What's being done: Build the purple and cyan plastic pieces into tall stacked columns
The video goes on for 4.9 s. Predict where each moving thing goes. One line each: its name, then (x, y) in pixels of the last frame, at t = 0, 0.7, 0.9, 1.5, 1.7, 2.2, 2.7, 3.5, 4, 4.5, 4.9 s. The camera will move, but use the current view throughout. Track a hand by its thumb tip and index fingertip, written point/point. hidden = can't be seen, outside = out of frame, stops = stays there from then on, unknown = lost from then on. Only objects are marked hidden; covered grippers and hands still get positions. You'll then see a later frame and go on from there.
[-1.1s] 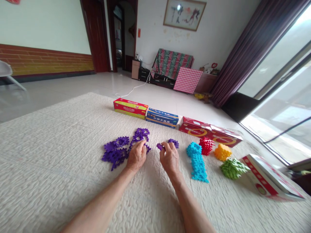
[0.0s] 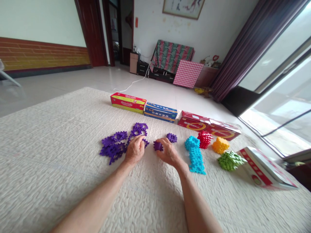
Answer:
small bunch of flat purple tiles: (158, 146) (173, 133) (171, 134) (169, 133) (168, 133) (170, 134) (171, 135) (175, 136) stops
left hand: (142, 141)/(146, 137) (142, 141)/(146, 137) (142, 141)/(146, 137) (142, 141)/(147, 138) (142, 141)/(147, 138) (142, 141)/(147, 138) (142, 141)/(146, 138) (144, 144)/(148, 141) (147, 146)/(150, 147) (148, 147)/(151, 148) (160, 142)/(166, 138)
right hand: (161, 151)/(156, 142) (174, 137)/(172, 129) (172, 140)/(169, 130) (167, 138)/(167, 130) (165, 137)/(167, 129) (168, 138)/(169, 130) (169, 139)/(171, 130) (168, 162)/(165, 158) (169, 162)/(165, 161) (170, 162)/(165, 160) (173, 152)/(174, 140)

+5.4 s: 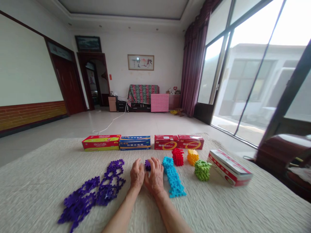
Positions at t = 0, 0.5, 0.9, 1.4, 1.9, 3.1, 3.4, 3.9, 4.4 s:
pile of loose purple plastic pieces: (95, 192) (95, 192) (95, 192) (95, 192) (95, 192) (95, 192) (95, 192) (95, 192) (101, 189)
left hand: (140, 164)/(142, 159) (143, 164)/(145, 159) (144, 164)/(147, 161) (144, 164)/(147, 162) (143, 164)/(146, 161) (141, 164)/(143, 160) (142, 164)/(144, 161) (141, 165)/(144, 160) (86, 179)/(88, 173)
right hand: (149, 174)/(148, 161) (149, 175)/(149, 161) (149, 174)/(149, 161) (149, 172)/(149, 161) (149, 173)/(150, 160) (150, 175)/(153, 160) (150, 174)/(152, 160) (151, 171)/(152, 159) (114, 191)/(116, 175)

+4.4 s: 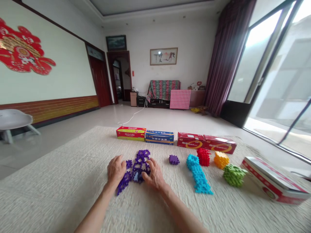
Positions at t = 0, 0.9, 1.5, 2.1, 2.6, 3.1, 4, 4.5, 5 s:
pile of loose purple plastic pieces: (133, 170) (139, 171) (139, 174) (137, 175) (141, 176) (144, 177) (148, 177) (148, 178) (145, 177)
left hand: (124, 160)/(125, 156) (140, 151)/(140, 147) (143, 159)/(147, 157) (125, 168)/(123, 165) (132, 172)/(133, 168) (137, 167)/(136, 162) (135, 166)/(137, 163) (136, 166)/(138, 162) (158, 175)/(158, 179)
right hand: (146, 174)/(146, 162) (141, 159)/(143, 150) (146, 166)/(148, 161) (140, 192)/(147, 171) (149, 190)/(152, 175) (154, 188)/(155, 175) (160, 199)/(158, 184) (161, 197)/(159, 181) (164, 186)/(164, 171)

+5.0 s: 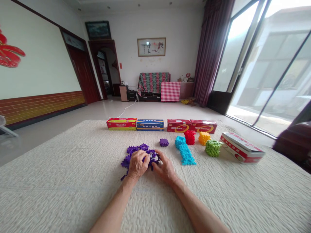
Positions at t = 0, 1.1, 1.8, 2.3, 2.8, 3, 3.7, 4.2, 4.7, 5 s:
purple toothed plastic tile: (155, 158) (153, 154) (159, 146) (163, 140) stops
purple square frame tile: hidden hidden hidden hidden hidden hidden hidden (146, 151) (150, 148) (160, 156)
left hand: (148, 155)/(149, 158) (146, 152)/(149, 154) (146, 151)/(149, 153) (145, 151)/(149, 152) (124, 147)/(127, 147) (122, 149)/(125, 150) (124, 149)/(127, 150) stops
right hand: (155, 163)/(155, 151) (154, 160)/(156, 153) (159, 151)/(161, 147) (162, 142)/(165, 139) (160, 144)/(166, 138) (161, 144)/(166, 137) (148, 158)/(143, 151) (148, 150)/(146, 150) (154, 145)/(150, 148) (163, 150)/(160, 150)

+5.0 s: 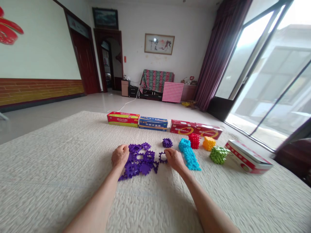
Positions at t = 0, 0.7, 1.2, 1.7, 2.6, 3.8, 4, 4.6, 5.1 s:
purple square frame tile: (163, 157) (165, 151) (168, 140) (167, 140) (167, 140) hidden hidden hidden hidden
purple square frame tile: hidden hidden hidden (150, 155) (157, 151) (167, 140) (167, 140) hidden hidden
purple square frame tile: hidden hidden hidden hidden hidden (157, 155) (158, 155) (167, 138) (166, 139)
right hand: (167, 151)/(164, 151) (170, 155)/(165, 149) (172, 143)/(167, 137) (155, 158)/(151, 152) (161, 150)/(158, 148) (159, 160)/(157, 154) (159, 160)/(158, 154) (170, 141)/(167, 136) (156, 155)/(153, 150)

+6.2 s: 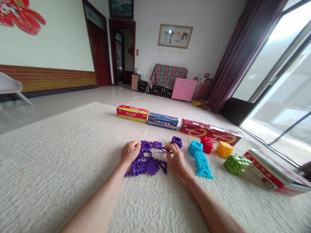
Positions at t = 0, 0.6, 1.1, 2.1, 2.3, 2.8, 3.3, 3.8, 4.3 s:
purple square frame tile: (166, 150) (160, 155) (161, 154) (178, 137) stops
purple toothed plastic tile: (157, 145) (157, 145) (157, 145) (157, 145) (157, 145) (157, 144) (162, 151) (165, 152) (166, 154)
right hand: (169, 151)/(165, 149) (164, 161)/(162, 154) (165, 159)/(163, 152) (182, 141)/(178, 134) (182, 142)/(177, 133) (162, 150)/(157, 142) (170, 155)/(160, 148) (168, 159)/(164, 151) (170, 161)/(163, 153)

